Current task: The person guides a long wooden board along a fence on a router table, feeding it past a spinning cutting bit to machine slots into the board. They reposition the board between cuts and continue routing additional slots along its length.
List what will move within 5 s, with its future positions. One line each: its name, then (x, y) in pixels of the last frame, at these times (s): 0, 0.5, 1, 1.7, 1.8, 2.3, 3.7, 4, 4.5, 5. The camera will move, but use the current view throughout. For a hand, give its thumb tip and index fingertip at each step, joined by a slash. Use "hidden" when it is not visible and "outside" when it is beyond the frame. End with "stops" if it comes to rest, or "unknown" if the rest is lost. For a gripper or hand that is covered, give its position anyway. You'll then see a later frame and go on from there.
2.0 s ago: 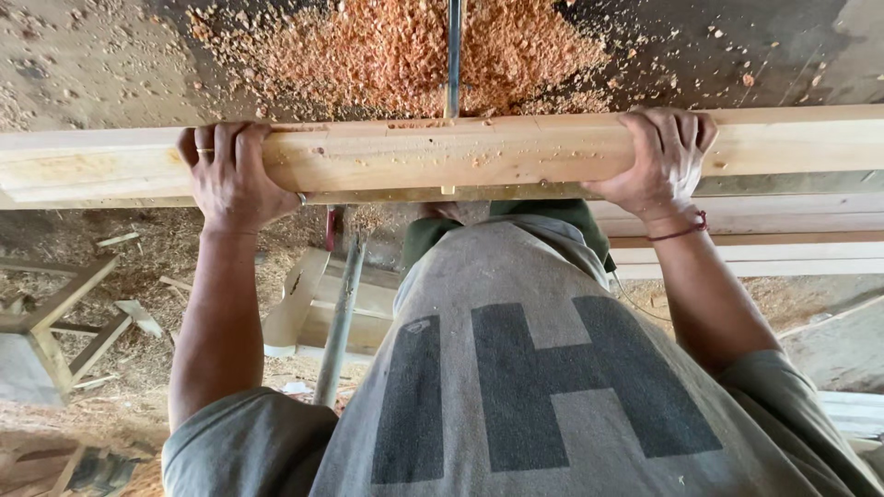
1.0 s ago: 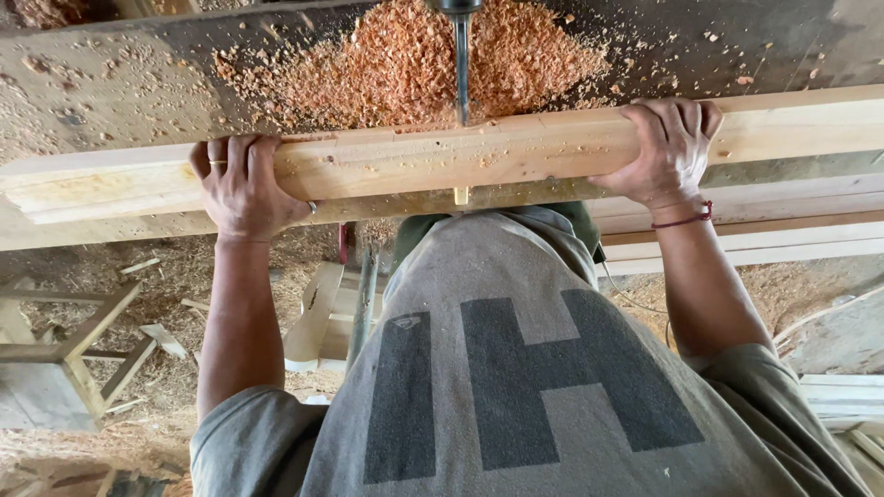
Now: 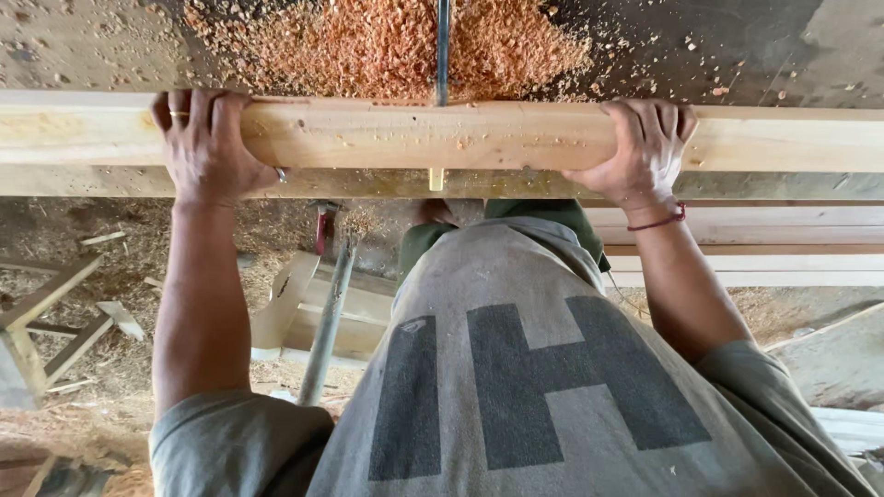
long pale wooden board: (446, 135) (442, 116) (447, 116) (491, 123) (456, 123) (446, 136) (443, 143) (443, 128) (448, 148) (460, 120)
left hand: (269, 140)/(239, 105) (259, 130)/(224, 87) (281, 132)/(229, 81) (298, 122)/(281, 88) (259, 121)/(244, 87) (255, 138)/(243, 103) (246, 132)/(243, 107) (236, 124)/(235, 92) (267, 149)/(247, 125) (286, 113)/(246, 85)
right hand: (569, 160)/(608, 115) (571, 146)/(612, 97) (575, 139)/(619, 94) (604, 154)/(652, 106) (580, 149)/(625, 104) (564, 161)/(608, 116) (566, 165)/(606, 123) (567, 157)/(609, 112) (565, 167)/(604, 121) (585, 147)/(632, 101)

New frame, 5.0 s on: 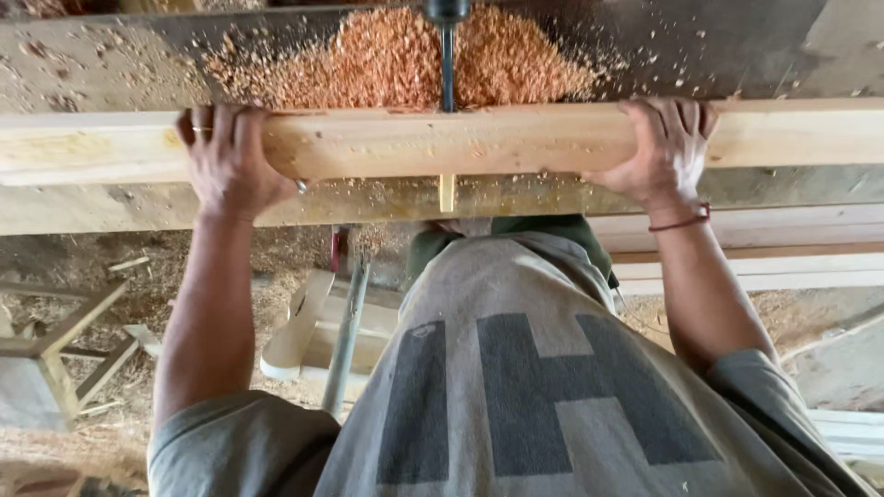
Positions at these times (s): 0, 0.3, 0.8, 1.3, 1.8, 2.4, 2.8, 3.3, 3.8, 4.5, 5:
long pale wooden board: (461, 141) (515, 144) (446, 149) (444, 177) (438, 175) (439, 173) (438, 170) (439, 169) (437, 162) (435, 171) (436, 159)
left hand: (293, 139)/(255, 115) (337, 149)/(318, 125) (247, 156)/(246, 130) (279, 193)/(260, 165) (271, 194)/(248, 161) (272, 179)/(248, 158) (283, 179)/(246, 155) (273, 174)/(247, 153) (267, 172)/(243, 148) (261, 200)/(249, 164) (282, 180)/(244, 149)
right hand: (586, 162)/(631, 117) (631, 168)/(680, 123) (572, 172)/(609, 124) (561, 192)/(595, 150) (556, 189)/(594, 146) (555, 186)/(596, 140) (557, 184)/(595, 141) (554, 188)/(597, 138) (556, 177)/(597, 130) (559, 178)/(589, 135) (548, 169)/(589, 120)

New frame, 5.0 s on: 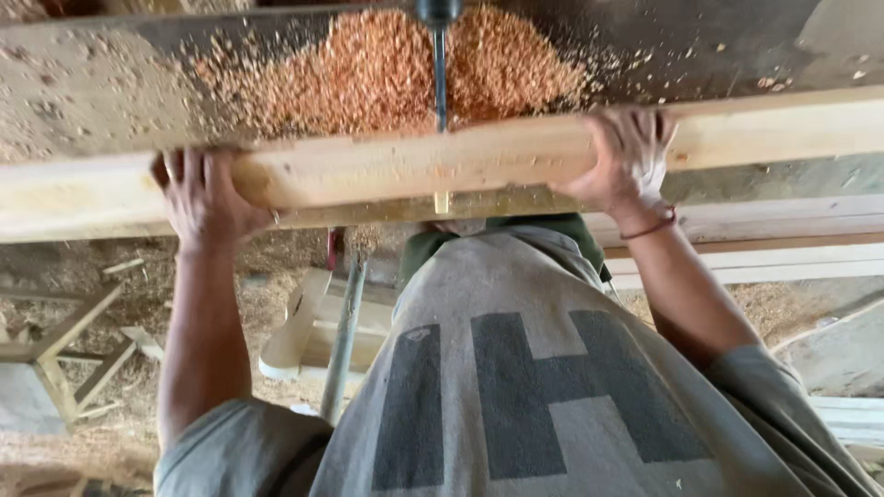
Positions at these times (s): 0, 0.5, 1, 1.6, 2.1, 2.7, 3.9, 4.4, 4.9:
long pale wooden board: (430, 160) (423, 154) (422, 150) (430, 162) (433, 169) (430, 163) (429, 144) (441, 150) (452, 164)
left hand: (274, 182)/(234, 152) (281, 185)/(225, 150) (275, 175)/(223, 151) (259, 184)/(237, 161) (260, 188)/(244, 161) (240, 182)/(237, 162) (241, 166)/(221, 138) (267, 164)/(234, 137) (282, 172)/(250, 151)
right hand: (543, 169)/(583, 120) (549, 163)/(586, 117) (554, 161)/(589, 111) (562, 172)/(594, 126) (562, 176)/(596, 129) (556, 173)/(593, 126) (567, 160)/(601, 111) (568, 164)/(610, 116) (567, 183)/(604, 132)

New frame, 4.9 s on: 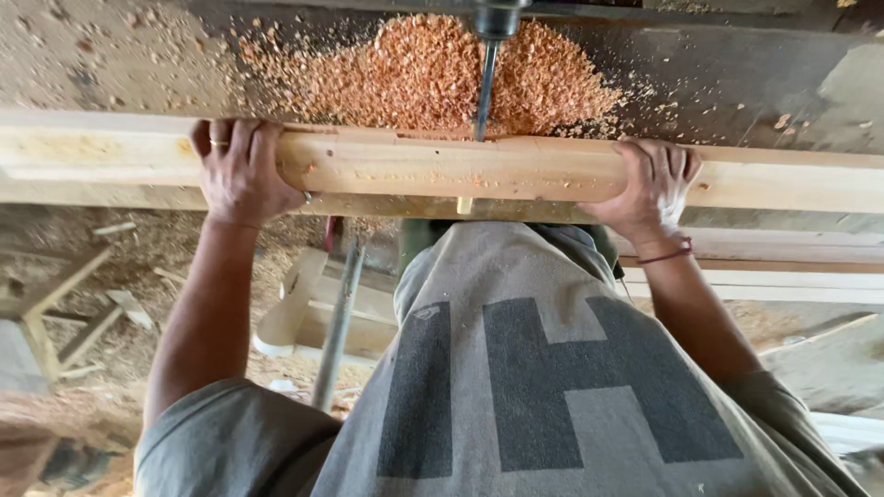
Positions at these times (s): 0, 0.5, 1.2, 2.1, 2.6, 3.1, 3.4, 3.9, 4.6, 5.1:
long pale wooden board: (471, 166) (471, 155) (453, 149) (513, 145) (472, 143) (444, 149) (453, 179) (398, 176) (403, 165) (407, 160)
left hand: (302, 156)/(274, 133) (302, 146)/(271, 111) (256, 138)/(248, 103) (329, 123)/(323, 105) (321, 144)/(278, 105) (245, 140)/(239, 115) (244, 188)/(233, 157) (294, 173)/(280, 145) (304, 163)/(286, 137) (297, 159)/(289, 133)
right hand: (576, 194)/(619, 151) (583, 184)/(637, 141) (568, 179)/(614, 137) (620, 181)/(682, 131) (584, 168)/(640, 125) (555, 177)/(602, 130) (586, 196)/(623, 151) (578, 190)/(613, 158) (590, 183)/(623, 149) (592, 182)/(625, 151)

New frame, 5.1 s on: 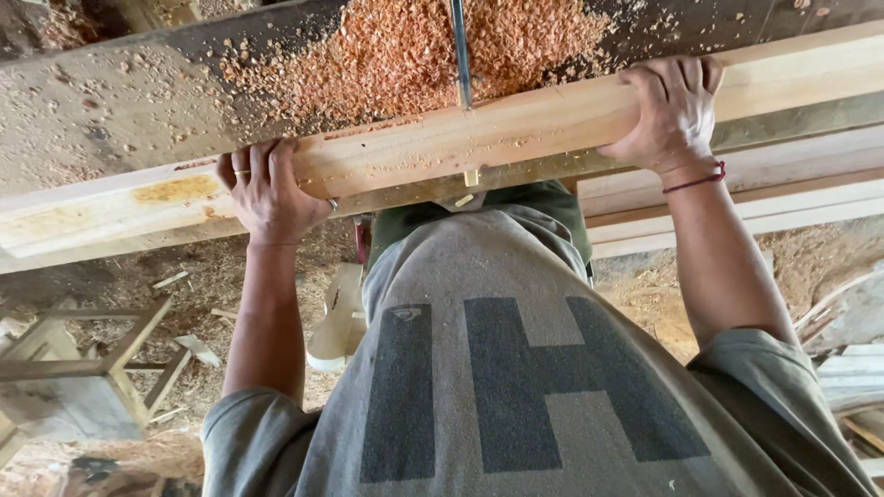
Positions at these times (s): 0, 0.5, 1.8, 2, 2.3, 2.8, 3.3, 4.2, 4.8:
long pale wooden board: (409, 149) (404, 137) (404, 115) (406, 120) (407, 126) (407, 122) (408, 122) (431, 146) (431, 139)
left hand: (305, 170)/(292, 146) (343, 166)/(283, 139) (344, 156)/(281, 99) (341, 158)/(281, 111) (332, 151)/(282, 122) (288, 133)/(279, 116) (331, 154)/(280, 123) (283, 177)/(259, 154) (276, 177)/(256, 151)
right hand: (602, 133)/(630, 91) (594, 118)/(624, 66) (582, 117)/(634, 38) (581, 121)/(635, 50) (588, 131)/(639, 65) (590, 126)/(644, 56) (592, 127)/(645, 53) (588, 138)/(640, 76) (582, 143)/(642, 77)

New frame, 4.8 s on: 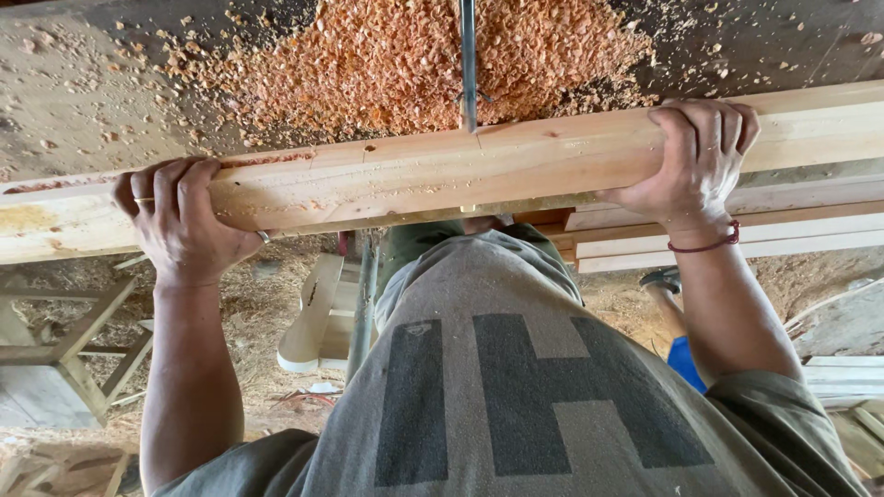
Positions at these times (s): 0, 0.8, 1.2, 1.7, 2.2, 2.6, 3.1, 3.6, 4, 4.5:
long pale wooden board: (417, 173) (416, 168) (415, 163) (411, 140) (449, 189) (453, 178) (450, 170) (446, 162) (443, 142) (454, 177)
left hand: (236, 200)/(212, 171) (219, 192)/(206, 168) (227, 186)/(201, 160) (228, 162)/(182, 138) (266, 211)/(256, 187) (338, 200)/(305, 167) (318, 177)/(300, 153) (305, 162)/(296, 141) (296, 143)/(284, 117) (311, 195)/(303, 166)
right hand: (584, 189)/(657, 125) (588, 180)/(658, 116) (598, 170)/(660, 116) (605, 145)/(668, 88) (589, 191)/(653, 132) (597, 191)/(662, 129) (598, 182)/(663, 127) (600, 177)/(663, 116) (608, 153)/(670, 105) (597, 184)/(654, 131)

